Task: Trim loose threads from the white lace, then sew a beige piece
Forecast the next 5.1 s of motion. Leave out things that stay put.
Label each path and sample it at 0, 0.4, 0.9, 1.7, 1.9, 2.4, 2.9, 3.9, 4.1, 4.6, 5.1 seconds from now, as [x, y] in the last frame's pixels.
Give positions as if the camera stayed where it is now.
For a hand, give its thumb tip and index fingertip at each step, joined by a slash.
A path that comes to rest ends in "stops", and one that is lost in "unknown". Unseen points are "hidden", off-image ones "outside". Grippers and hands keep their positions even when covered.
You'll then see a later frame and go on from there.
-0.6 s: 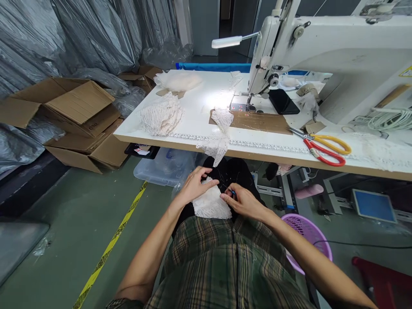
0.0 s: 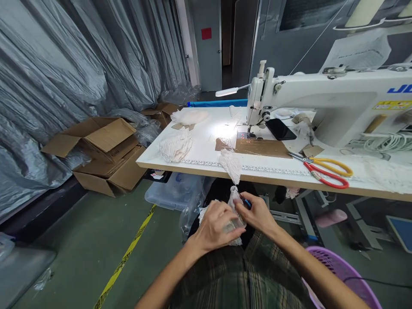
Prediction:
blue thread snips: [245, 202] [247, 223] [231, 208] [248, 201] [247, 189] [240, 209] [234, 203] [237, 205] [238, 210] [236, 206] [238, 203]
white lace piece: [234, 202] [231, 227] [228, 223] [226, 222] [227, 223] hidden hidden hidden hidden hidden hidden
white lace piece: [230, 163] [230, 163] [230, 163] [230, 163] [222, 177] [222, 190] [222, 218] [224, 224] [223, 223] [224, 220] [225, 220]
left hand: [242, 229]/[238, 220] [233, 215]/[233, 216] [231, 214]/[230, 213] [226, 214]/[225, 205] [225, 215]/[223, 202] [217, 191]/[226, 184] [229, 208]/[229, 206] [232, 212]/[225, 208] [230, 210]/[223, 203] [229, 210]/[229, 212] [229, 210]/[227, 215]
right hand: [236, 202]/[237, 209] [234, 225]/[232, 227] [230, 205]/[231, 219] [237, 198]/[236, 201] [234, 187]/[237, 186] [229, 209]/[231, 215] [237, 202]/[233, 214] [224, 207]/[223, 203] [227, 215]/[227, 213] [234, 210]/[233, 219] [230, 203]/[229, 209]

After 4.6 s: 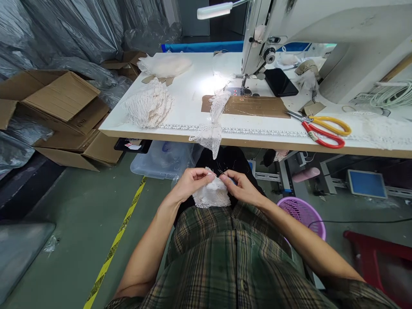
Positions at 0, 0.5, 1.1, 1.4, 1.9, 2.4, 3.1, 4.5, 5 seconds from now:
blue thread snips: [223, 173] [226, 170] [218, 173] [229, 182] [236, 159] [227, 191] [213, 174] [215, 177] [225, 188]
white lace piece: [210, 136] [210, 136] [210, 136] [210, 136] [222, 153] [211, 195] [207, 190] [206, 188] [205, 195]
left hand: [217, 178]/[216, 179] [217, 179]/[214, 183] [216, 178]/[213, 183] [214, 175]/[212, 172] [230, 184]/[226, 189] [215, 174]/[221, 174] [212, 181]/[211, 183] [213, 183]/[211, 189] [211, 176]/[210, 170]
right hand: [221, 177]/[220, 186] [217, 171]/[216, 177] [216, 177]/[222, 187] [219, 186]/[223, 184] [224, 164]/[229, 159] [223, 195]/[216, 194] [212, 175]/[219, 186] [213, 181]/[215, 191] [214, 194]/[221, 193]

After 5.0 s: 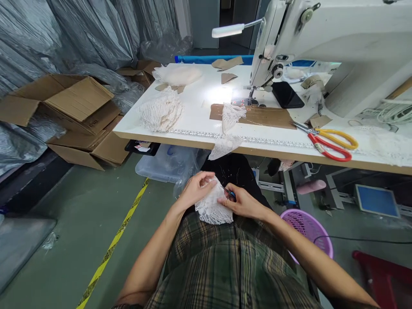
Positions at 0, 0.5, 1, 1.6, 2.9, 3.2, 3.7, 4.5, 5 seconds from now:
blue thread snips: [230, 194] [241, 171] [234, 189] [222, 177] [220, 185] [225, 186] [232, 189] [234, 185] [224, 174]
white lace piece: [225, 146] [231, 159] [217, 196] [218, 197] [213, 194] [213, 196] [212, 196] hidden hidden
white lace piece: [232, 116] [232, 116] [232, 116] [232, 116] [232, 116] [232, 116] [232, 116] [214, 191] [215, 191]
left hand: [217, 181]/[215, 175] [231, 184]/[226, 191] [222, 183]/[229, 176] [221, 185]/[223, 185] [214, 191]/[214, 194] [215, 193]/[213, 198] [215, 176]/[208, 163] [216, 175]/[222, 167] [220, 178]/[220, 177]
right hand: [218, 200]/[225, 199] [228, 175]/[234, 173] [226, 193]/[225, 195] [223, 177]/[223, 188] [217, 185]/[217, 196] [214, 188]/[217, 198] [223, 196]/[226, 190] [223, 186]/[220, 189] [228, 173]/[227, 186]

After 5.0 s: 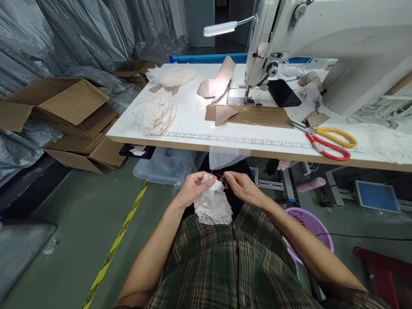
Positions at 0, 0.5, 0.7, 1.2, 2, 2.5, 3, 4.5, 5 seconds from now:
blue thread snips: [221, 177] [213, 175] [218, 179] [236, 183] [235, 168] [220, 163] [209, 157] [243, 177] [235, 193]
sheer white mesh piece: [228, 152] [228, 152] [228, 152] [228, 152] [213, 174] [206, 171] [203, 172] [229, 189] [221, 185]
small beige fabric triangle: [225, 113] [225, 113] [225, 113] [225, 113] [225, 113] [225, 113] [225, 113] [225, 113] [230, 124]
left hand: [216, 182]/[216, 180] [215, 182]/[215, 186] [214, 184]/[215, 186] [213, 159]/[207, 154] [204, 155]/[219, 159] [215, 164]/[213, 162] [210, 163]/[209, 171] [219, 168]/[218, 164] [227, 131]/[226, 122]
right hand: [224, 176]/[224, 189] [213, 177]/[222, 187] [212, 183]/[218, 189] [224, 185]/[227, 187] [219, 172]/[218, 178] [224, 161]/[221, 172] [210, 159]/[219, 171] [232, 182]/[234, 172] [225, 196]/[227, 203]

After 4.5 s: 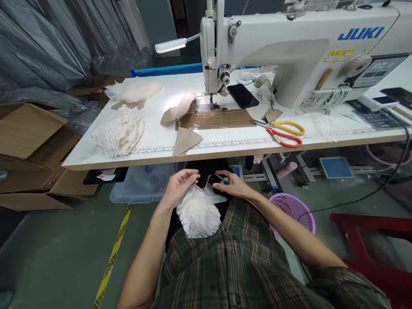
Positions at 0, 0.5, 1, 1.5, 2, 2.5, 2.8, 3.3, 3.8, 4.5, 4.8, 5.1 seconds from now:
blue thread snips: [223, 179] [219, 197] [266, 185] [290, 164] [326, 132] [292, 117] [295, 122] hidden hidden hidden [289, 121] [289, 121]
sheer white mesh piece: [214, 193] [206, 191] [250, 177] [278, 220] [278, 220] [278, 220] [278, 220] [278, 220] hidden hidden hidden hidden
small stack of white lace: [198, 215] [198, 215] [198, 215] [198, 215] [198, 215] [200, 211] [202, 212] [88, 140] [113, 130] [118, 132] [118, 130] [116, 133]
small beige fabric triangle: [186, 140] [195, 134] [198, 125] [197, 126] [187, 129] stops
left hand: [196, 177]/[196, 173] [196, 140]/[195, 131] [201, 132]/[193, 122] [199, 135]/[197, 119] [188, 171]/[182, 161] [199, 203]/[187, 191] [198, 205]/[195, 204] [85, 127]/[82, 119] [105, 99]/[101, 96] [138, 122]/[125, 111] [136, 120]/[125, 111] [133, 122]/[122, 110]
right hand: [213, 187]/[214, 176] [209, 202]/[213, 209] [261, 181]/[257, 188] [300, 199]/[299, 202] [326, 130]/[324, 119] [298, 127]/[294, 120] [283, 126]/[279, 118] [233, 138]/[231, 135] [230, 139]/[229, 138] [226, 140]/[224, 136] stops

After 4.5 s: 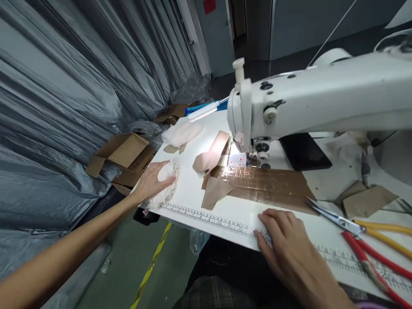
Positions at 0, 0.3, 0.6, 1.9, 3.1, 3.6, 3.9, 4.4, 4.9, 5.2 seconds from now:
small beige fabric triangle: [215, 191] [215, 191] [215, 191] [225, 193] [209, 197] [196, 202] stops
long beige fabric piece: [212, 154] [212, 154] [212, 154] [212, 154] [212, 154] [214, 150] [210, 158] [208, 175] [198, 184] [199, 179]
red-handled scissors: [367, 257] [367, 257] [367, 257] [365, 245] [276, 218] [287, 240] [284, 247] hidden hidden hidden
yellow-handled scissors: [383, 234] [383, 234] [383, 234] [391, 231] [286, 206] [292, 208] [296, 208] [305, 210] [315, 212] [315, 212]
left hand: [174, 177]/[169, 162] [173, 176]/[169, 162] [172, 176]/[167, 160] [214, 203]/[227, 196] [216, 213]/[218, 200] [201, 168]/[205, 164] [198, 175]/[205, 171] [149, 175]/[145, 172] [158, 178]/[158, 179] [158, 177]/[161, 168]
right hand: [260, 235]/[258, 222] [259, 236]/[256, 220] [260, 234]/[256, 219] [395, 257]/[368, 230] [271, 207]/[273, 199] [259, 199]/[254, 188] [208, 161]/[209, 165] [199, 164]/[199, 161] [197, 179]/[199, 179] [196, 186]/[200, 173]

